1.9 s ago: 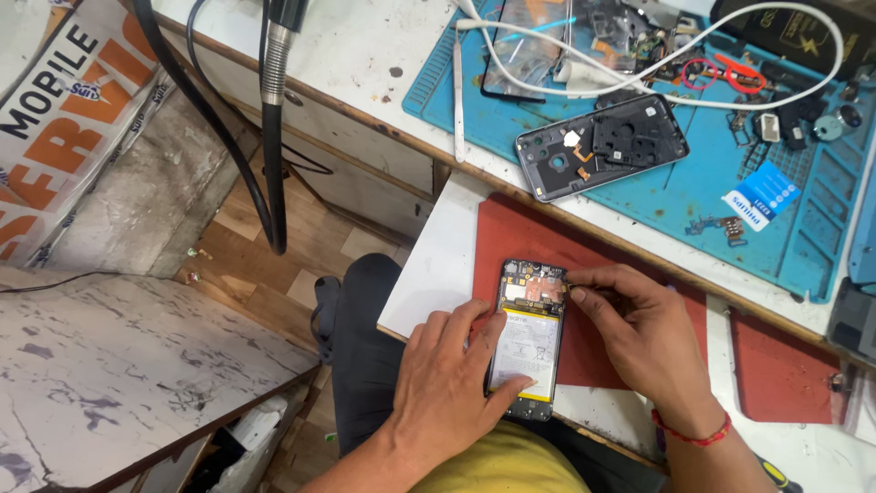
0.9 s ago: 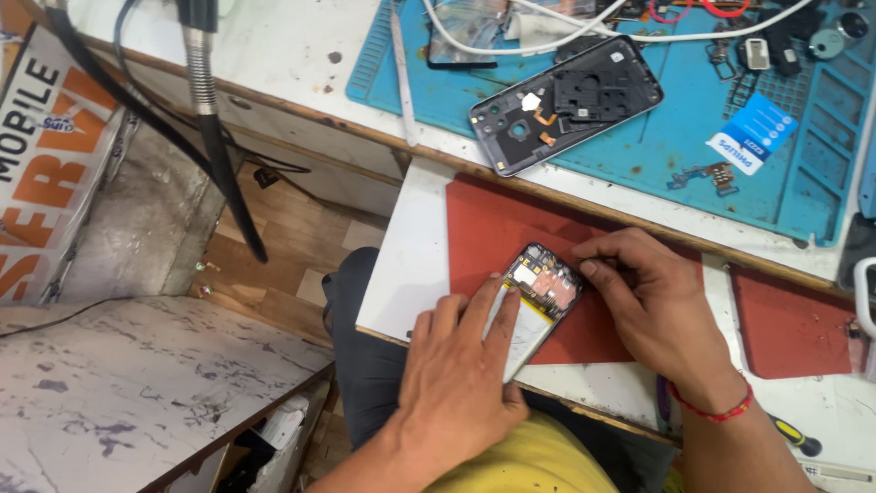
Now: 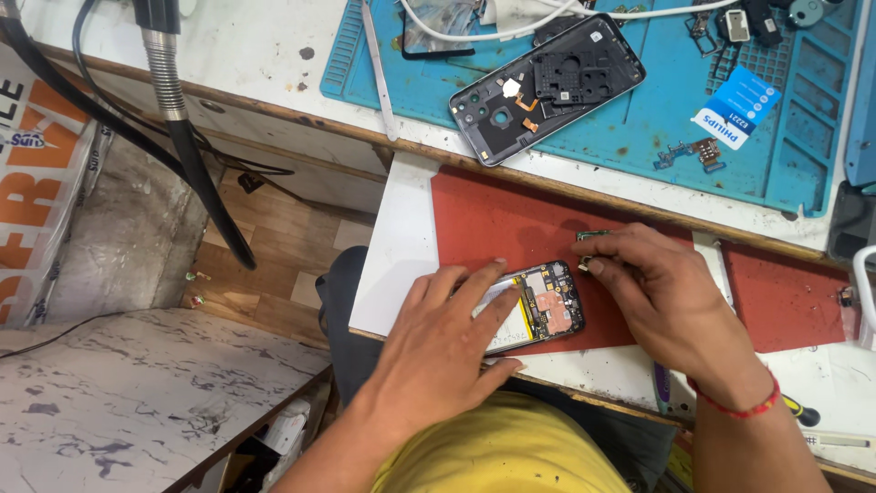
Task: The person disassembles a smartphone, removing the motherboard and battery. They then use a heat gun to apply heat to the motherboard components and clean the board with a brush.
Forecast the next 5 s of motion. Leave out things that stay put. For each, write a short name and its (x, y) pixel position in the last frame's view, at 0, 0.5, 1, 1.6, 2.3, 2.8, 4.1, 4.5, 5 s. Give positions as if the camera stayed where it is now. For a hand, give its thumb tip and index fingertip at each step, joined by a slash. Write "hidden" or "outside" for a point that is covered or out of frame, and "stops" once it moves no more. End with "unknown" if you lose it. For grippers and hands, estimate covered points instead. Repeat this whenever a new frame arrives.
opened smartphone with exposed battery: (509, 312) (505, 314) (501, 314) (501, 315) (501, 315) (500, 315) (501, 316) (502, 294) (504, 300)
left hand: (516, 368)/(511, 287) (527, 359)/(527, 288) (525, 361)/(525, 287) (529, 360)/(526, 287) (528, 362)/(527, 290) (528, 361)/(527, 288) (516, 361)/(495, 282) (522, 334)/(484, 273) (514, 347)/(483, 275)
right hand: (595, 266)/(583, 247) (571, 272)/(559, 262) (573, 279)/(564, 262) (578, 284)/(558, 266) (558, 282)/(557, 266) (585, 292)/(566, 271) (579, 290)/(561, 257) (543, 99)/(539, 86) (511, 77)/(520, 74)

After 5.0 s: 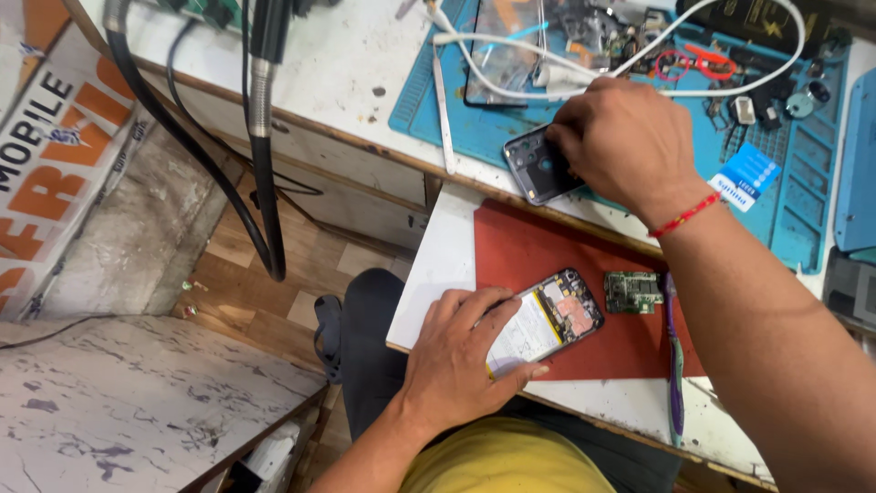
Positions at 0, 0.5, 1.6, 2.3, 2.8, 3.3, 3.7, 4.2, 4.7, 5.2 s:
opened smartphone with exposed battery: (531, 327) (528, 324) (526, 320) (538, 324) (533, 331) (547, 342) (547, 342) (555, 349) stops
left hand: (538, 373)/(512, 302) (533, 368)/(510, 301) (525, 369)/(515, 302) (546, 362)/(511, 293) (552, 330)/(506, 275) (550, 322)/(518, 282) (545, 339)/(508, 314) (545, 354)/(515, 322) stops
right hand: (556, 132)/(562, 131) (562, 127)/(569, 124) (647, 253)/(649, 248) (638, 325)/(626, 312) (628, 326)/(619, 323) (622, 334)/(616, 316) (608, 334)/(606, 318) (577, 296)/(570, 283) (554, 304)/(557, 289) (574, 297)/(571, 285)

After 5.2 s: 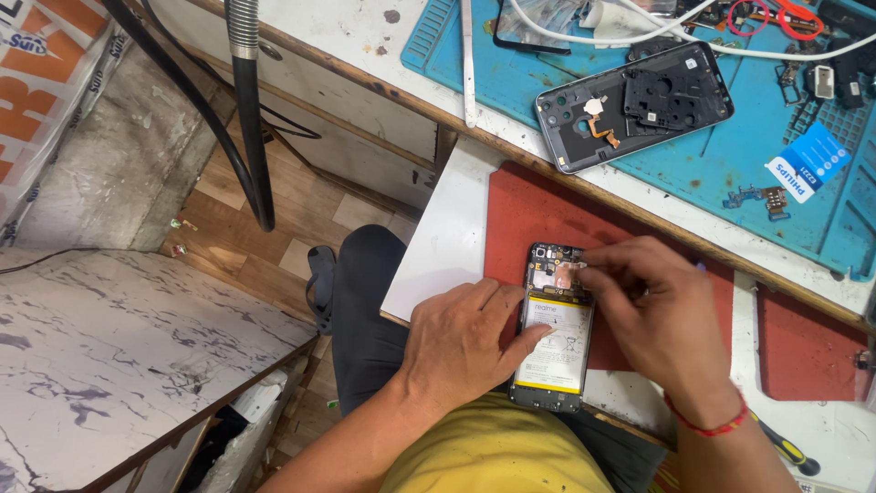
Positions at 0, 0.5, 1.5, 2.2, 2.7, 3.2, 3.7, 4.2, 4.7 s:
left hand: (546, 334)/(516, 301) (534, 312)/(519, 290) (541, 306)/(535, 268) (533, 302)/(529, 266) (533, 300)/(531, 265) (534, 301)/(529, 266) stops
right hand: (583, 275)/(581, 261) (549, 291)/(552, 271) (567, 294)/(558, 270) (565, 294)/(559, 272) (552, 307)/(539, 270) (560, 307)/(545, 271) (566, 305)/(547, 275) (624, 192)/(627, 181) (611, 89)/(601, 80)

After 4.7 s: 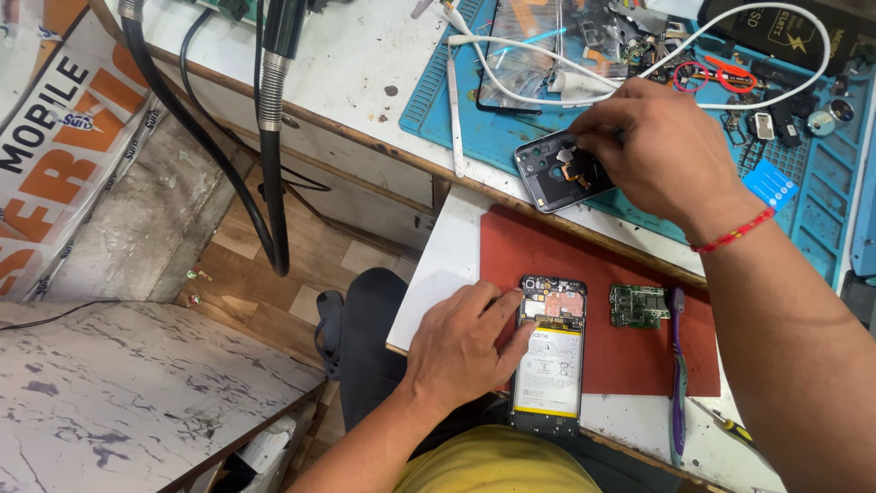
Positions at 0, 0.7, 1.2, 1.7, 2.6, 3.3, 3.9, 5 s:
right hand: (588, 140)/(580, 133) (625, 152)/(624, 137) (556, 305)/(556, 289) (544, 305)/(542, 291) (547, 304)/(548, 292) (553, 306)/(558, 296) (549, 304)/(550, 294) (553, 311)/(549, 294)

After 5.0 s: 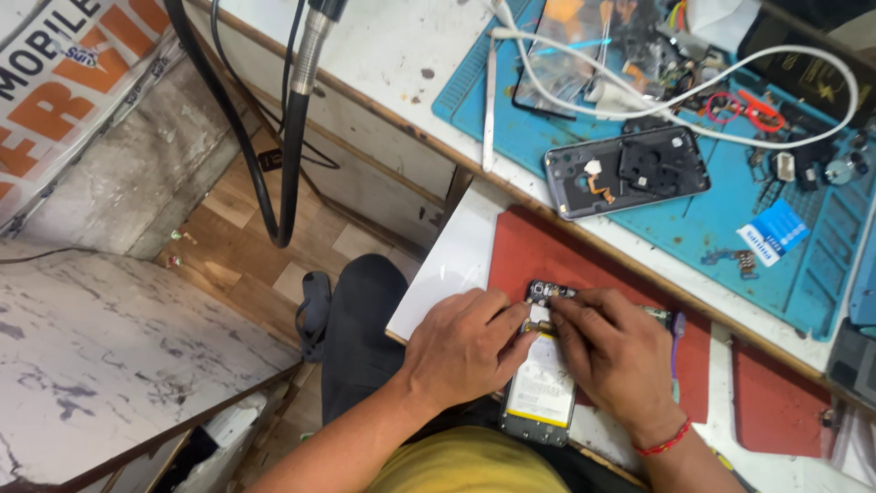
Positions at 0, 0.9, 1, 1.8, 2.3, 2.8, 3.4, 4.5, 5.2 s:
right hand: (556, 317)/(555, 299) (553, 324)/(548, 305) (552, 324)/(547, 305) (553, 321)/(547, 302) (554, 321)/(553, 300) (553, 327)/(549, 306) (551, 331)/(547, 303) (561, 309)/(567, 305) (586, 390)/(597, 386)

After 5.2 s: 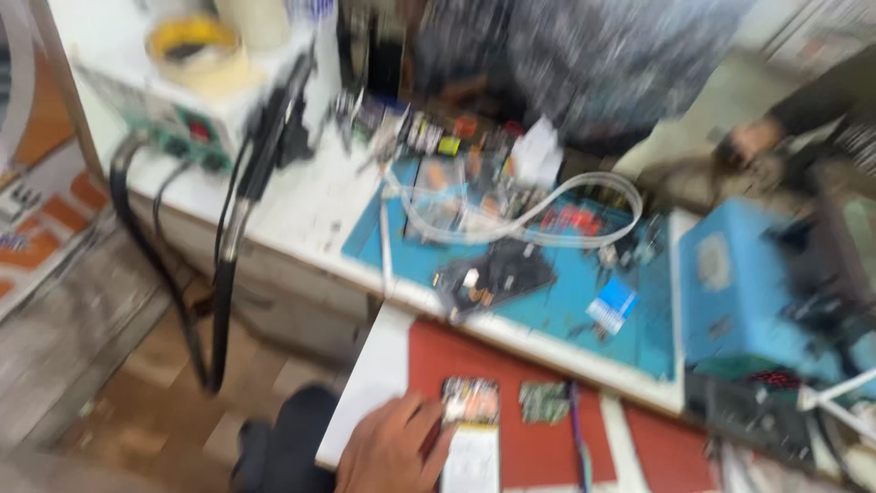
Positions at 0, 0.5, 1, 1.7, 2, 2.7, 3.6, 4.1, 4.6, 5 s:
opened smartphone with exposed battery: (471, 445) (484, 428) (486, 445) (480, 445) (479, 445) (480, 447) (481, 444) (478, 429) stops
left hand: (450, 435)/(438, 407) (456, 425)/(447, 398) (466, 424)/(455, 398) (463, 423)/(451, 398) (462, 421)/(450, 397) (464, 427)/(454, 399) (462, 434)/(451, 406) (466, 433)/(453, 394) (463, 427)/(453, 395) (461, 427)/(464, 384)
right hand: (531, 475)/(539, 467) (501, 460)/(506, 448) (510, 456)/(517, 446) (511, 399)/(510, 394) (502, 408)/(501, 400) (509, 474)/(493, 414) outside/(501, 465) (505, 448)/(516, 430) (483, 378)/(488, 374) (481, 381)/(482, 373)

